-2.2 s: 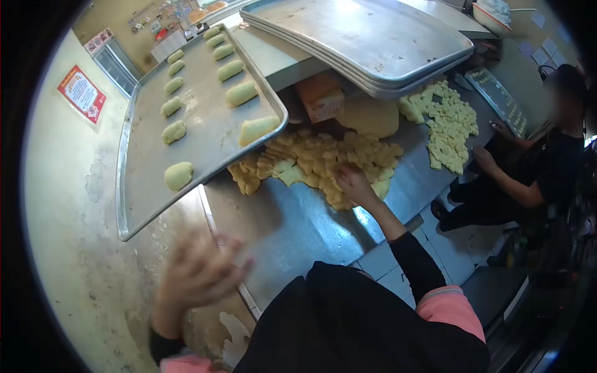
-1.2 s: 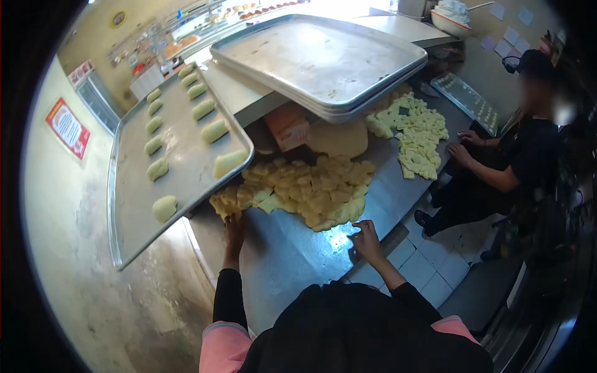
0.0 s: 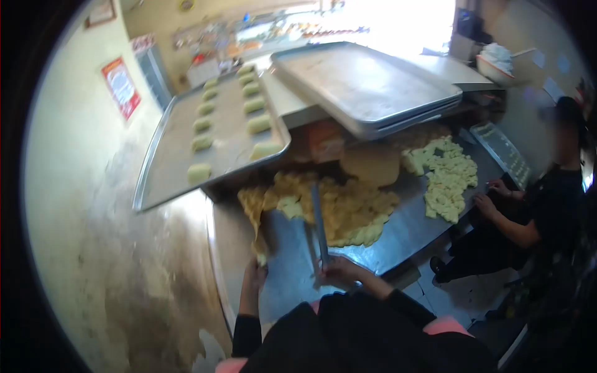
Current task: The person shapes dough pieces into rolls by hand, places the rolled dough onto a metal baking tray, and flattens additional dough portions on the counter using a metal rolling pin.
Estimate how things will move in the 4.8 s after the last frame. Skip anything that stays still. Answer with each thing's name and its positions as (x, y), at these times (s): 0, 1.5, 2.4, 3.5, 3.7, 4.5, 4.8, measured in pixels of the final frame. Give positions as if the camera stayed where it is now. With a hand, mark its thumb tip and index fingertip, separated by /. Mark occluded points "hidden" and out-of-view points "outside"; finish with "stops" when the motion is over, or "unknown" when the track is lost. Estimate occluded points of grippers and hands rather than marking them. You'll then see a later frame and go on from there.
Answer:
metal rolling pin: (319, 224) (543, 294) (345, 255) (445, 285) (480, 310) (443, 251) (428, 255)
oblong dough portion: (260, 252) (373, 282) (367, 279) (412, 299) (403, 298) (392, 297) (393, 285)
left hand: (259, 261)/(262, 259) (356, 278)/(355, 274) (353, 277)/(354, 274) (384, 300)/(390, 290) (380, 299)/(386, 289) (369, 290)/(373, 282) (366, 285)/(366, 272)
right hand: (323, 267)/(319, 263) (524, 254)/(510, 258) (376, 254)/(380, 248) (425, 281)/(426, 282) (463, 283)/(460, 278) (416, 254)/(413, 256) (408, 259)/(408, 261)

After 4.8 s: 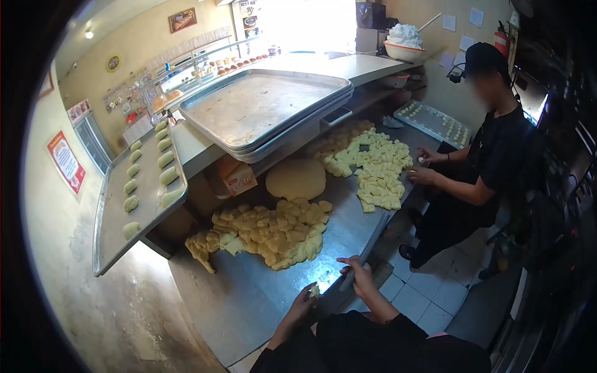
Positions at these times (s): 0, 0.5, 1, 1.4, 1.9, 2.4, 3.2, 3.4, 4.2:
metal rolling pin: (368, 250) (280, 267) (258, 308) (365, 268) (257, 325) (311, 325) hidden hidden hidden
oblong dough portion: (314, 291) (245, 304) (217, 338) (219, 341) (219, 348) stops
left hand: (318, 296)/(315, 284) (248, 307)/(244, 300) (211, 336)/(205, 332) (219, 344)/(211, 333) (227, 357)/(210, 342) (226, 355)/(215, 343) (271, 269)/(265, 257) (247, 268)/(242, 258) (145, 365)/(136, 358)
right hand: (347, 260)/(348, 262) (286, 291)/(283, 288) (264, 325)/(264, 323) (331, 272)/(333, 272) (247, 331)/(249, 335) (299, 335)/(306, 333) unknown

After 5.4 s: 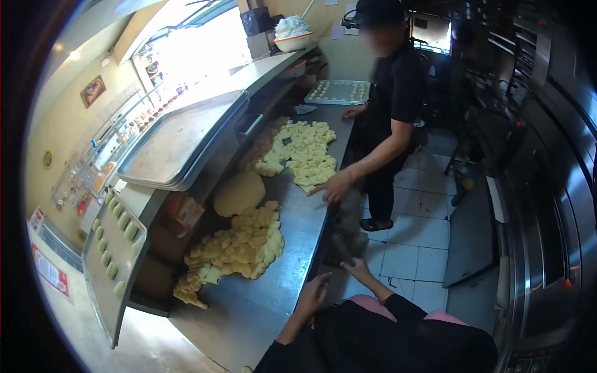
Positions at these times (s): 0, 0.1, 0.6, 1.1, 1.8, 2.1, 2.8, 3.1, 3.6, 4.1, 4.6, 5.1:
metal rolling pin: (343, 252) (330, 266) (351, 297) (323, 303) (337, 301) (359, 190) hidden (425, 312) (223, 344) (246, 368) outside (369, 281)
left hand: (326, 289)/(328, 276) (316, 289)/(316, 278) (250, 348)/(239, 341) (253, 362)/(241, 356) (241, 357)/(227, 358) (236, 352)/(217, 347) (244, 337)/(233, 323) (233, 360)/(221, 349) outside/(244, 370) outside outside outside
right hand: (344, 265)/(347, 265) (332, 271)/(336, 268) (357, 303)/(361, 300) (329, 308)/(332, 303) (339, 306)/(345, 301) (371, 189)/(377, 174) unknown

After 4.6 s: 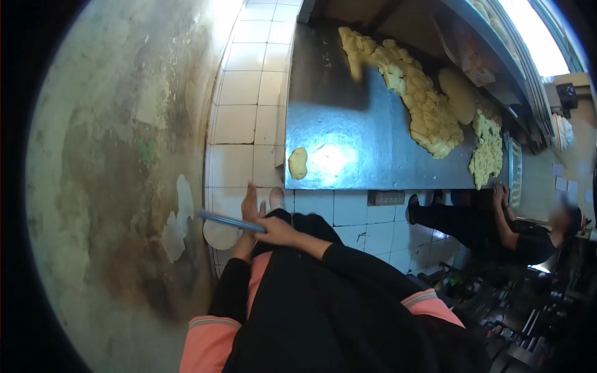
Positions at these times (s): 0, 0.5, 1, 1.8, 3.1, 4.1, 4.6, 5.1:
metal rolling pin: (237, 223) (428, 248) hidden hidden (302, 162) (318, 129) (325, 122) (367, 128)
oblong dough portion: (298, 163) (298, 163) (298, 163) (298, 163) (298, 163) (306, 155) (310, 149) (325, 156)
left hand: (265, 204)/(255, 187) (246, 256)/(241, 244) (337, 242)/(336, 230) (277, 183)/(274, 180) (281, 148)/(274, 137) (306, 105)/(298, 85) (300, 106)/(299, 89) (361, 71)/(354, 57)
right hand: (258, 236)/(259, 228) (414, 258)/(411, 260) unknown

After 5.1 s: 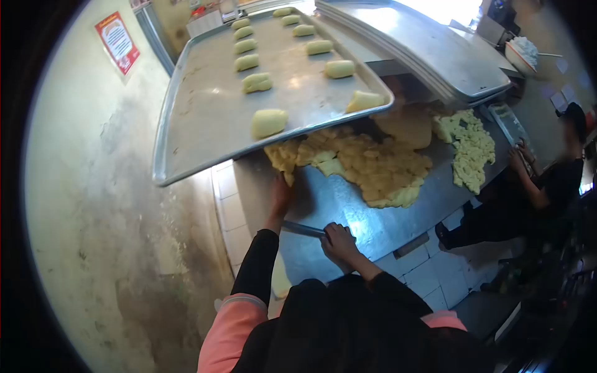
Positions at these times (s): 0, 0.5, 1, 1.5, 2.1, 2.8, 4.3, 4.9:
metal rolling pin: (312, 232) (409, 233) (372, 203) (366, 223) (346, 239) (333, 264) (362, 220) (360, 222)
small dough piece: (288, 177) (281, 177) (272, 202) (285, 238) (274, 259) (291, 250) (291, 256) (291, 256)
clump of dough pieces: (282, 156) (282, 156) (282, 156) (282, 156) (282, 156) (282, 156) (285, 177) hidden
left hand: (293, 181)/(282, 171) (283, 179)/(280, 178) (266, 207)/(270, 206) (280, 242)/(284, 237) (266, 260)/(270, 258) (302, 255)/(289, 237) (289, 180)/(283, 167) (266, 177)/(261, 168)
right hand: (324, 239)/(327, 233) (412, 249)/(417, 246) (385, 216)/(388, 210) (379, 234)/(382, 226) (360, 251)/(363, 243) (347, 277)/(350, 270) (371, 235)/(376, 230) (369, 236)/(374, 230)

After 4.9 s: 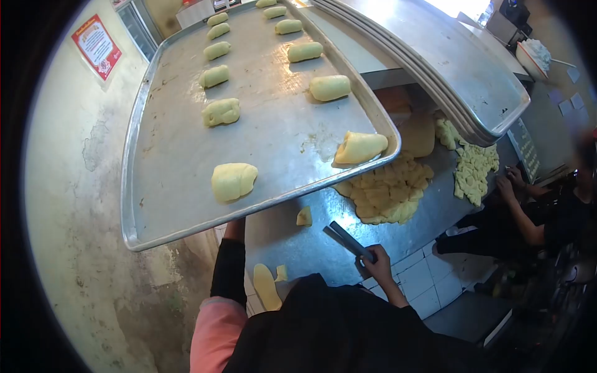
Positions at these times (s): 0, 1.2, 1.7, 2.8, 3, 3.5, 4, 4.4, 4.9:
clump of dough pieces: hidden (272, 198) hidden (241, 240) (242, 265) (230, 275) (194, 243) (264, 228) (257, 243)
short dough strip: hidden hidden hidden hidden hidden (283, 285) (295, 266) (312, 263) (312, 263)
left hand: (253, 191)/(248, 180) (264, 200)/(257, 195) (261, 179)/(258, 175) (242, 247)/(230, 238) (234, 271)/(226, 254) (231, 277)/(215, 263) (196, 245)/(184, 234) (268, 233)/(265, 227) (308, 269)/(299, 265)
right hand: (362, 257)/(367, 251) (357, 256)/(362, 249) (356, 256)/(361, 249) (288, 225)/(277, 232) (272, 233)/(252, 238) (269, 282)/(272, 283) (296, 258)/(292, 259) (320, 262)/(309, 255) (318, 256)/(314, 259)

